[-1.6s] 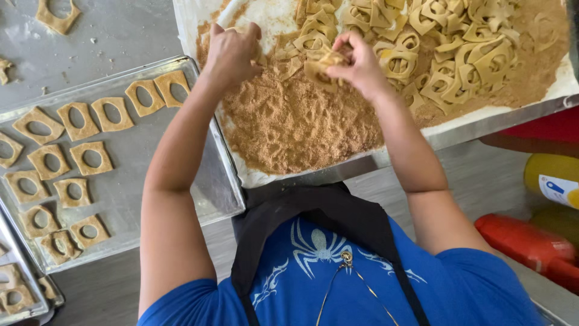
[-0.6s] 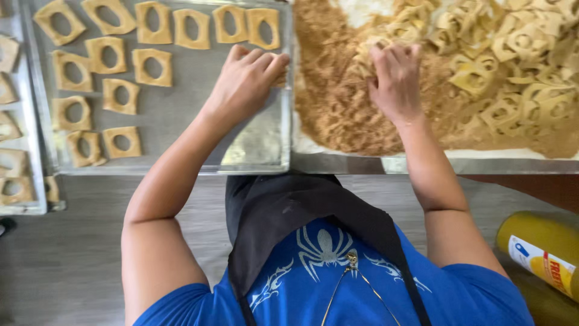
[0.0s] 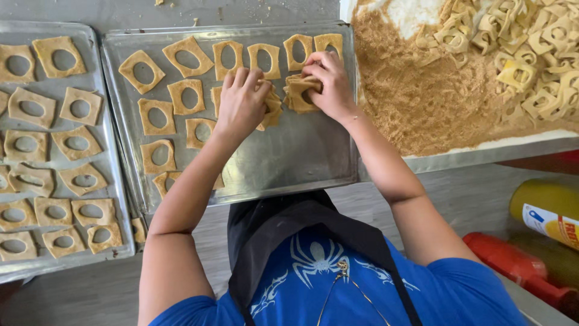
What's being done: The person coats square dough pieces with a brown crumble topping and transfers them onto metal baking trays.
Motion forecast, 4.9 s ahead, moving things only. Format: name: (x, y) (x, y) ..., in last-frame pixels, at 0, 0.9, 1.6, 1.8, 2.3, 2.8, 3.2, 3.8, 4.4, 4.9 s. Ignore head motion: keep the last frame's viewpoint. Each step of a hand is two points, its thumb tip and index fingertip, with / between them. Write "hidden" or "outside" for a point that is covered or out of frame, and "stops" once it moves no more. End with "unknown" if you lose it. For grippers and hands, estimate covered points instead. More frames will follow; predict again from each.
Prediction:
bunch of square dough pieces: (264, 105) (254, 133) (261, 135) (284, 156) (293, 131) (270, 124) (254, 119) (255, 119) (253, 122) (253, 112)
bunch of square dough pieces: (302, 92) (283, 95) (328, 109) (324, 82) (340, 88) (343, 112) (350, 103) stops
left hand: (262, 100)/(269, 85) (252, 134)/(256, 117) (262, 131)/(267, 115) (284, 154)/(294, 137) (298, 128)/(298, 119) (282, 139)/(284, 128) (261, 131)/(260, 114) (255, 123)/(258, 110) (267, 110)/(260, 92) (279, 118)/(266, 108)
right hand: (306, 87)/(305, 77) (293, 96)/(286, 87) (334, 111)/(329, 103) (325, 80)/(324, 72) (331, 95)/(338, 89) (325, 116)/(328, 106) (302, 128)/(301, 115) (291, 123)/(289, 119) (283, 103)/(283, 95) (291, 88)/(293, 86)

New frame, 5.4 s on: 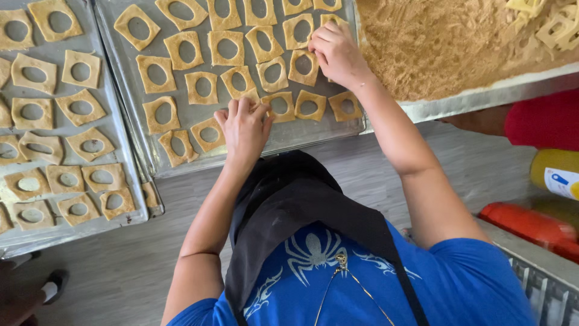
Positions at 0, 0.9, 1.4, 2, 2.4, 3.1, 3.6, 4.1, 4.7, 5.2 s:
metal baking tray: (235, 71) (184, 137) (121, 130) (193, 243) stops
bunch of square dough pieces: (253, 110) (256, 148) (256, 148) (256, 148) hidden hidden hidden hidden hidden hidden
square dough piece with hole: (149, 195) (81, 220) (51, 231) (6, 232) (63, 47) (147, 119) stops
stack of square dough pieces: hidden hidden hidden hidden hidden hidden hidden (351, 71) (342, 76) (334, 32)
stack of square dough pieces: hidden hidden hidden hidden hidden hidden (388, 25) (373, 80) (405, 78) (415, 45)
left hand: (273, 120)/(268, 112) (139, 149)/(135, 152) (111, 222)/(109, 226) (57, 231)/(59, 219) (129, 42)/(124, 24) (220, 46)/(218, 32) (356, 47)/(360, 31) (346, 86)/(352, 69) (346, 88)/(344, 79) (341, 26)/(340, 3)
right hand: (317, 49)/(316, 51) (361, 94)/(367, 96) (306, 20)/(306, 17) outside (219, 49)/(215, 45) (400, 29)/(410, 9) (390, 28)/(392, 28) (380, 99)/(378, 86) (393, 77)/(402, 80) (409, 38)/(414, 32)

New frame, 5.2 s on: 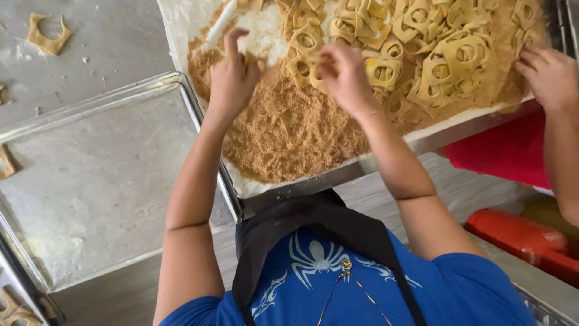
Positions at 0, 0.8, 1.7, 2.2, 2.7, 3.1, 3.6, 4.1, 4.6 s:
stack of square dough pieces: (246, 65) (299, 32) (272, 51) (252, 80) (274, 97) (265, 93) (270, 93) (252, 92) outside
stack of square dough pieces: (324, 71) (307, 103) (298, 51) (342, 75) (315, 84) (344, 69) (294, 86) (310, 88) (319, 12)
left hand: (251, 59)/(246, 39) (303, 53)/(304, 38) (282, 54)/(273, 35) (262, 87)/(251, 72) (268, 97)/(264, 88) (266, 93)/(255, 87) (274, 95)/(265, 86) (271, 111)/(272, 96) outside
right hand: (317, 65)/(320, 59) (298, 115)/(292, 108) (279, 69)/(302, 40) (327, 83)/(344, 60) (316, 88)/(320, 67) (324, 81)/(334, 55) (285, 98)/(296, 71) (306, 118)/(296, 103) (309, 21)/outside

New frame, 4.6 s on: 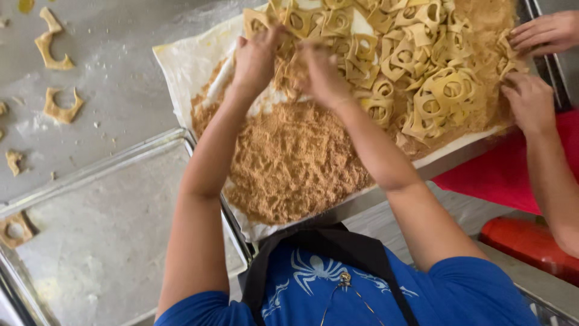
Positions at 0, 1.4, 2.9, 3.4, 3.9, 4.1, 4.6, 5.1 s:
stack of square dough pieces: (262, 29) (262, 55) (260, 128) (155, 165) (158, 161) (153, 176) (176, 146) (215, 155)
stack of square dough pieces: (303, 63) (303, 79) (307, 107) (206, 154) (194, 148) (226, 155) (227, 129) (270, 134)
left hand: (259, 51)/(276, 25) (263, 64)/(262, 39) (257, 133)/(261, 114) (155, 163)/(146, 146) (153, 152)/(149, 139) (159, 185)/(152, 170) (167, 143)/(170, 130) (213, 159)/(216, 140)
right hand: (295, 71)/(297, 43) (299, 98)/(295, 70) (302, 121)/(302, 92) (206, 151)/(198, 134) (194, 139)/(186, 132) (229, 155)/(219, 150) (229, 118)/(218, 114) (271, 124)/(260, 121)

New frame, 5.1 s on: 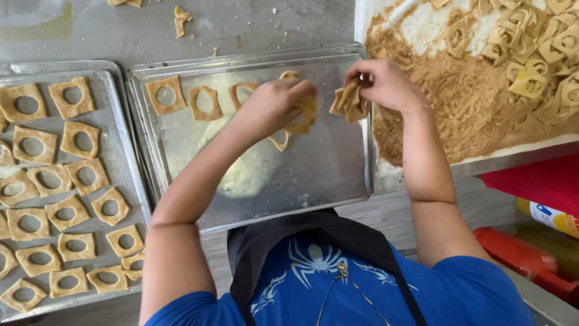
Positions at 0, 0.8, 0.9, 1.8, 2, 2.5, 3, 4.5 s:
stack of square dough pieces: (301, 110) (306, 77) (291, 93) (265, 134) (255, 115) (259, 142) (258, 131) hidden
stack of square dough pieces: (350, 100) (368, 86) (362, 104) (331, 116) (285, 113) (298, 127) (283, 123) (265, 162)
left hand: (295, 114)/(308, 94) (304, 85)/(310, 65) (285, 101)/(296, 77) (254, 134)/(262, 119) (247, 109)/(252, 98) (263, 132)/(262, 120) (257, 126)/(260, 97) (265, 110)/(258, 81)
right hand: (353, 89)/(344, 83) (353, 85)/(349, 84) (348, 101)/(338, 94) (319, 123)/(321, 114) (285, 107)/(280, 95) (306, 123)/(299, 117) (296, 125)/(294, 121) (280, 105)/(279, 90)

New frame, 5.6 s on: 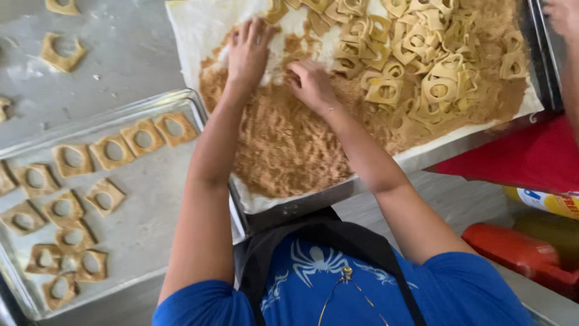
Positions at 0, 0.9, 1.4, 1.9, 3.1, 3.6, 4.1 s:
handful of pale dough pieces: hidden hidden (254, 3) outside (279, 72) (276, 69) (284, 60)
left hand: (266, 47)/(269, 26) (263, 12)/(263, 4) (285, 49)/(282, 46) (257, 65)/(260, 49) (263, 75)/(271, 65) (257, 126)/(260, 111) (284, 84)/(280, 73)
right hand: (290, 78)/(289, 66) (301, 57)/(298, 57) outside (289, 15)/outside (278, 74)/(273, 54) (298, 97)/(294, 83) (322, 71)/(326, 68)

